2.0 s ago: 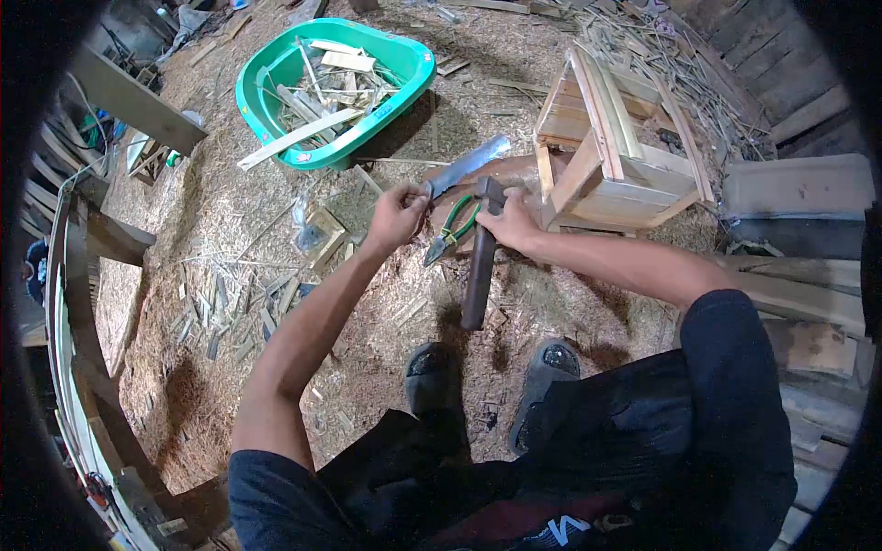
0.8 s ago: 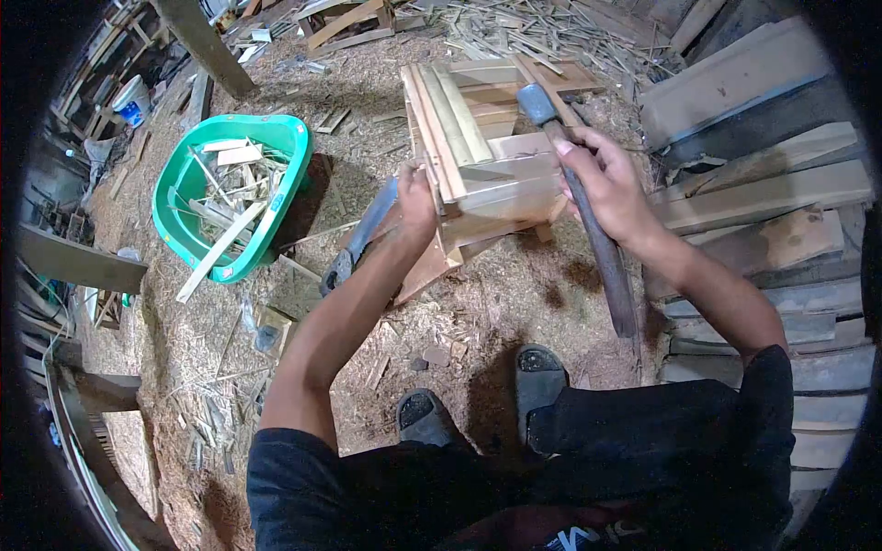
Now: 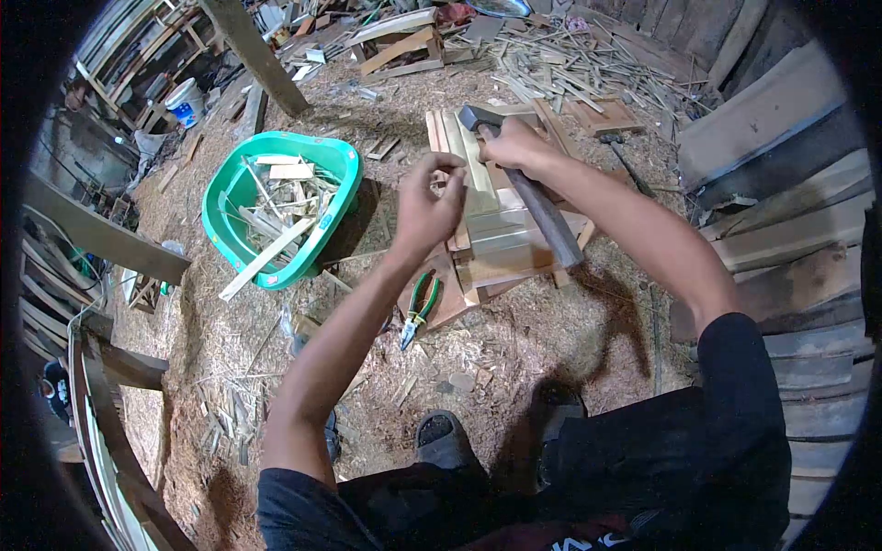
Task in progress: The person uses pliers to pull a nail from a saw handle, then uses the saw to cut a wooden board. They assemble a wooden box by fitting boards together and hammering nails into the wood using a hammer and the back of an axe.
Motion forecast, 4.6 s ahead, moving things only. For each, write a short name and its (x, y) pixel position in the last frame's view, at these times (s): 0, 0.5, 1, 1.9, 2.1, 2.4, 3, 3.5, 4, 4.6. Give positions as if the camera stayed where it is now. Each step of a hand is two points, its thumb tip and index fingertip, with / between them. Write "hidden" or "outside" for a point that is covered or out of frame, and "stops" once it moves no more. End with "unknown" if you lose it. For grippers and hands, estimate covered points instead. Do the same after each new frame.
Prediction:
axe with dark wooden handle: (521, 179) (529, 188) (531, 191) (531, 189) (531, 186) (549, 160) (521, 163) (532, 152) (526, 167) (520, 171)
left hand: (459, 171)/(459, 165) (483, 187)/(482, 186) (487, 199)/(482, 199) (489, 208)/(484, 201) stops
right hand: (478, 154)/(494, 151) (479, 165)/(498, 162) (478, 163)/(501, 164) (478, 162)/(501, 163) (480, 149)/(500, 153) (500, 107)/(512, 126) (520, 191)/(529, 169) (523, 184)/(527, 159) (521, 198)/(531, 180) (522, 204)/(526, 179)

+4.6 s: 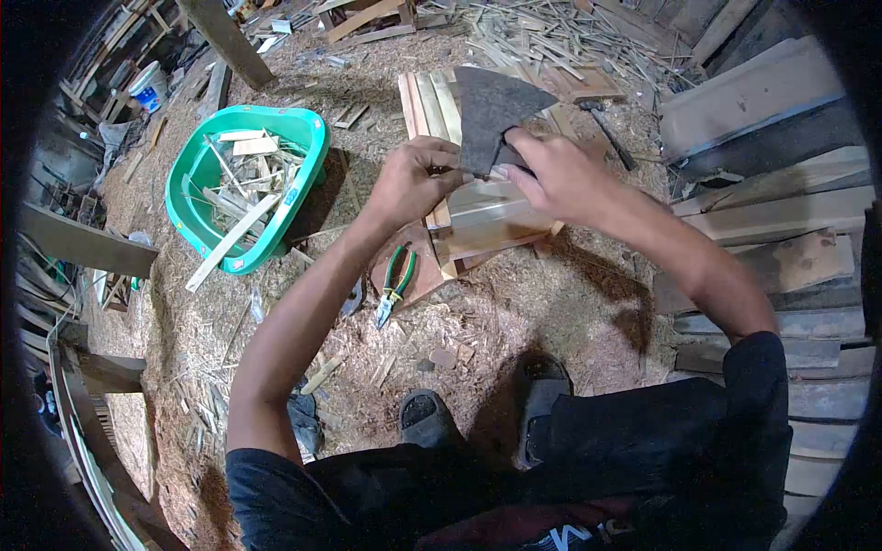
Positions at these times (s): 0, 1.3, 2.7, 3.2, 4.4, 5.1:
axe with dark wooden handle: (507, 135) (535, 130) (531, 131) (511, 138) (519, 116) (516, 114)
right hand: (510, 171)/(513, 144) (514, 154)/(524, 132) (513, 155)/(523, 137) (511, 161)/(515, 133) (513, 151)/(522, 131) (512, 151)/(514, 123)

